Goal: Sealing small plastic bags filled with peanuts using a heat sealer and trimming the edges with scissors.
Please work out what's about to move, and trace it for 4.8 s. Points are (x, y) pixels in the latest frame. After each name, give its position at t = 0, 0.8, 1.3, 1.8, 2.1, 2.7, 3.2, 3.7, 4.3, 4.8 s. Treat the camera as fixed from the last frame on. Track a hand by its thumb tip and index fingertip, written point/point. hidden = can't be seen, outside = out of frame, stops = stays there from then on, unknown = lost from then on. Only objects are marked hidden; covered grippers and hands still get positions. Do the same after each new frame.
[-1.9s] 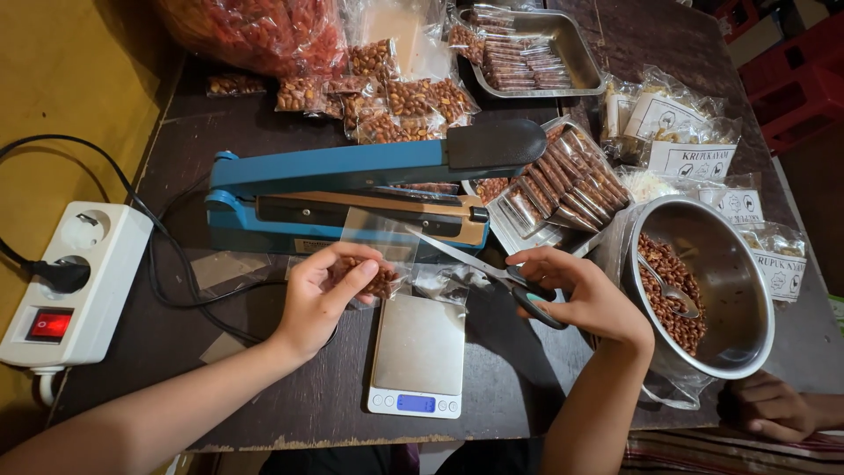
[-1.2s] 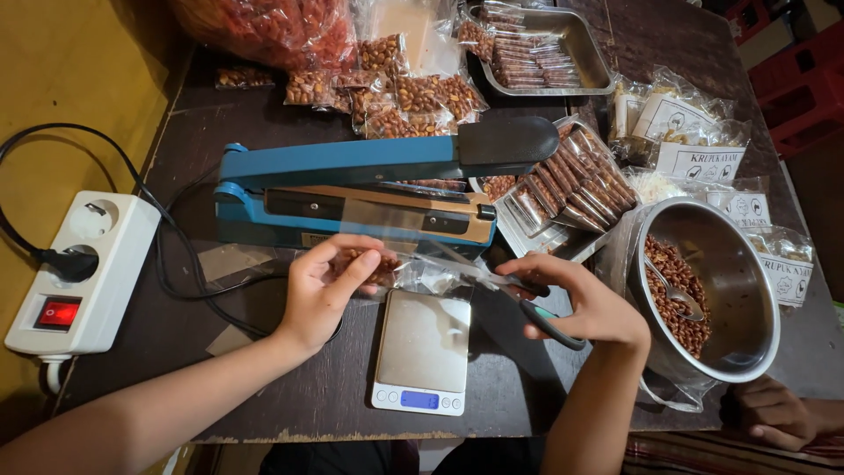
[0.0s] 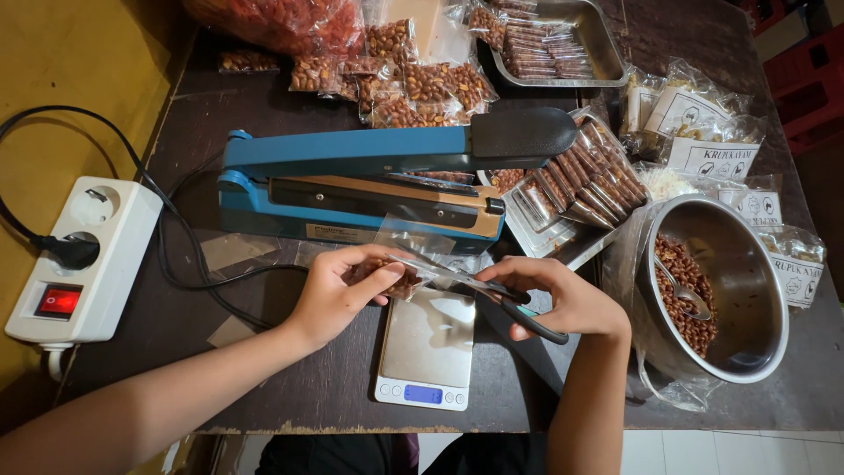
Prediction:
scissors with black and green handles: (493, 293) (492, 292) (491, 293) (482, 290) (476, 290) (475, 289) (467, 286) (460, 283) stops
small clear bag of peanuts: (397, 276) (395, 274) (394, 274) (394, 277) (395, 279) (394, 282) (394, 283) (396, 280) (414, 291) hidden
left hand: (400, 267)/(410, 257) (400, 264)/(408, 260) (400, 263)/(406, 262) (403, 263)/(406, 263) (406, 265)/(408, 264) (405, 264)/(410, 263) (403, 262)/(411, 257) (395, 260)/(410, 257) (413, 275)/(423, 272) (413, 276)/(423, 267)
right hand: (503, 337)/(476, 279) (502, 330)/(480, 282) (500, 333)/(480, 285) (494, 329)/(475, 281) (487, 328)/(468, 281) (490, 325)/(470, 280) (480, 312)/(471, 273) (480, 289)/(471, 271) (431, 310)/(422, 283) (499, 245)/(498, 196)

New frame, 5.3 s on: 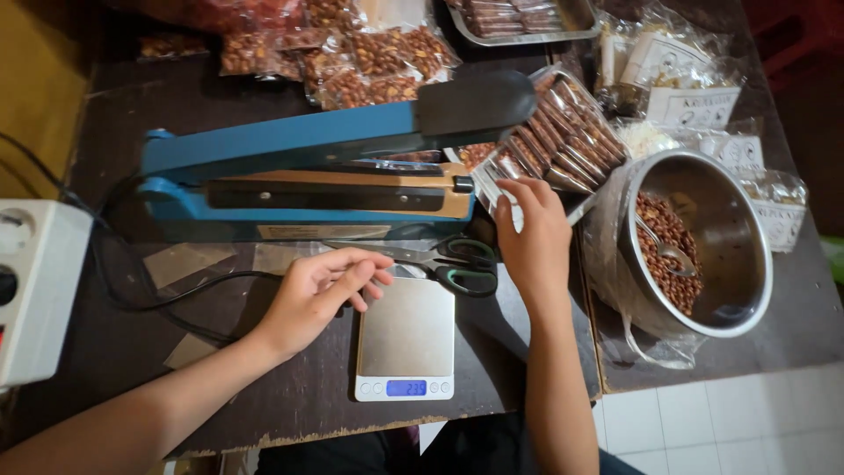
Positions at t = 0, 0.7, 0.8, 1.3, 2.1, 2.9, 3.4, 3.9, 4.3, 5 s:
small clear bag of peanuts: hidden (514, 179) (520, 179) (449, 216) (368, 249) (366, 229) (353, 217) (345, 207) (341, 203) (338, 209)
left hand: (371, 264)/(389, 261) (371, 263)/(391, 265) (372, 264)/(391, 265) (383, 282)/(386, 255) (381, 285)/(371, 239) (362, 255)/(378, 260) (343, 235)/(365, 248) (349, 242)/(366, 236) (340, 233)/(362, 236) (343, 229)/(358, 237)
right hand: (505, 198)/(498, 184) (512, 187)/(528, 174) (526, 186)/(535, 167) (481, 217)/(497, 203) (399, 271)/(393, 240) (425, 234)/(423, 215) (474, 220)/(471, 206) (538, 90)/(540, 67) (427, 78)/(413, 99) (406, 126)/(413, 147)

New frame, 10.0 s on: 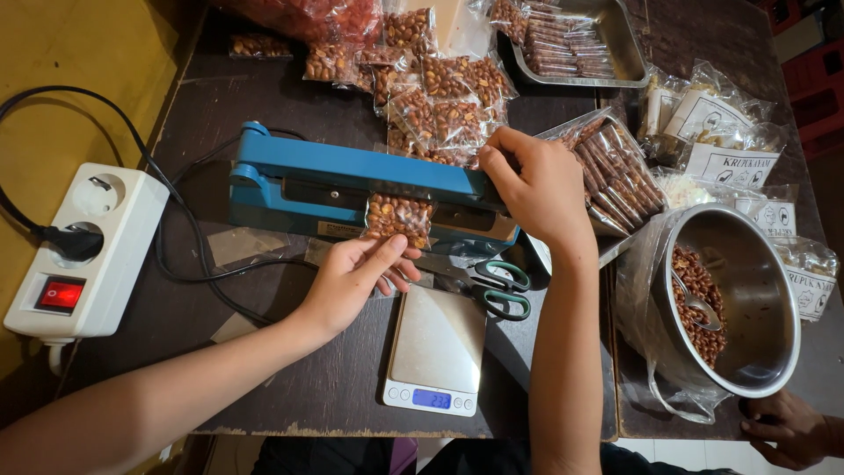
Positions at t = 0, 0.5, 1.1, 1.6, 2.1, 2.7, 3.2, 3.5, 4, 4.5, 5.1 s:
small clear bag of peanuts: (398, 218) (399, 217) (399, 217) (399, 218) (404, 216) (436, 240) (423, 255) (422, 267) (421, 265) (416, 276) (417, 275)
blue heat sealer with lever arm: (380, 185) (379, 185) (379, 184) (385, 181) (393, 173) stops
left hand: (401, 238)/(418, 255) (402, 237)/(417, 255) (401, 238)/(417, 256) (401, 238)/(415, 264) (403, 247)/(410, 263) (427, 271)/(428, 286) (417, 258)/(425, 253) (419, 263)/(424, 262) stops
right hand: (486, 153)/(484, 167) (486, 151)/(483, 167) (486, 153)/(483, 168) (517, 141)/(514, 147) (593, 178)/(598, 169) (476, 242)/(464, 236) (451, 251)/(446, 248) (435, 267)/(438, 258) (430, 269)/(434, 265) stops

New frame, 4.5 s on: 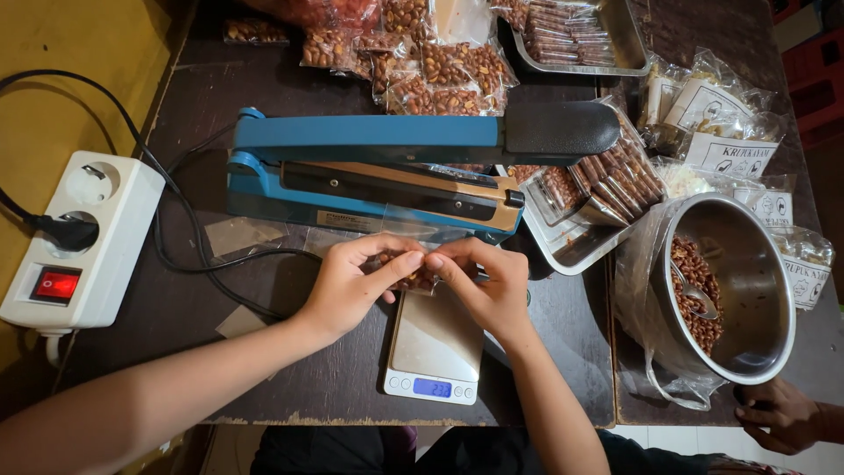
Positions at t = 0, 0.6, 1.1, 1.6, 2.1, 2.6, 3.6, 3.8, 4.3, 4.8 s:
small clear bag of peanuts: (417, 265) (418, 264) (420, 265) (448, 269) (421, 250) (417, 257) (420, 214) (419, 209) (412, 208) (409, 208)
left hand: (422, 257)/(423, 251) (422, 258)/(420, 254) (425, 259)/(422, 243) (443, 306)/(432, 261) (413, 246)/(429, 239) (398, 230)/(420, 229) (393, 223)/(409, 228) (403, 237)/(412, 224) (396, 230)/(407, 221) (392, 217)/(401, 210)
right hand: (429, 258)/(433, 253) (428, 261)/(431, 259) (434, 259)/(437, 260) (457, 258)/(465, 278) (432, 256)/(439, 249) (450, 238)/(444, 245) (599, 135)/(605, 119) (527, 86)/(532, 80) (492, 115)/(491, 141) (475, 142)/(468, 157)

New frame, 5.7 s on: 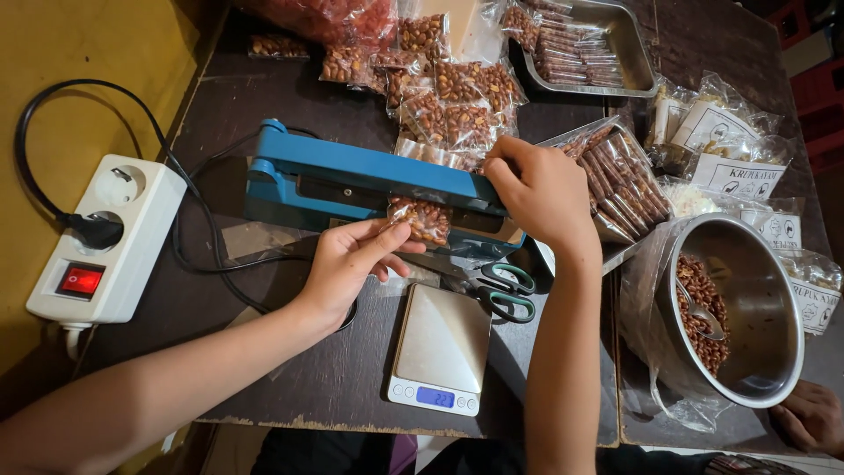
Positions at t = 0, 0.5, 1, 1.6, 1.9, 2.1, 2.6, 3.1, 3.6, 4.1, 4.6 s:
scissors with black and green handles: (476, 282) (476, 282) (476, 282) (476, 282) (476, 282) (476, 282) (476, 282) (476, 282) (481, 276) (493, 288) (506, 289)
small clear bag of peanuts: (421, 219) (419, 220) (420, 218) (420, 219) (419, 219) (420, 219) (426, 215) (434, 230) (425, 240) (391, 236) (361, 238)
left hand: (404, 227)/(412, 221) (404, 226)/(411, 222) (404, 225)/(412, 222) (403, 224)/(412, 222) (403, 226)/(412, 223) (404, 225)/(412, 223) (404, 231)/(414, 229) (413, 253)/(426, 237) (413, 253)/(419, 239) (402, 235)/(403, 237) (389, 226)/(393, 222)
right hand: (487, 164)/(486, 178) (490, 166)/(486, 178) (491, 165)/(488, 177) (491, 165)/(487, 177) (493, 164)/(487, 175) (492, 165)/(488, 176) (547, 139)/(536, 144) (581, 253)/(557, 253) (494, 299)/(484, 261) (514, 310)/(498, 272) (527, 331)/(518, 269)

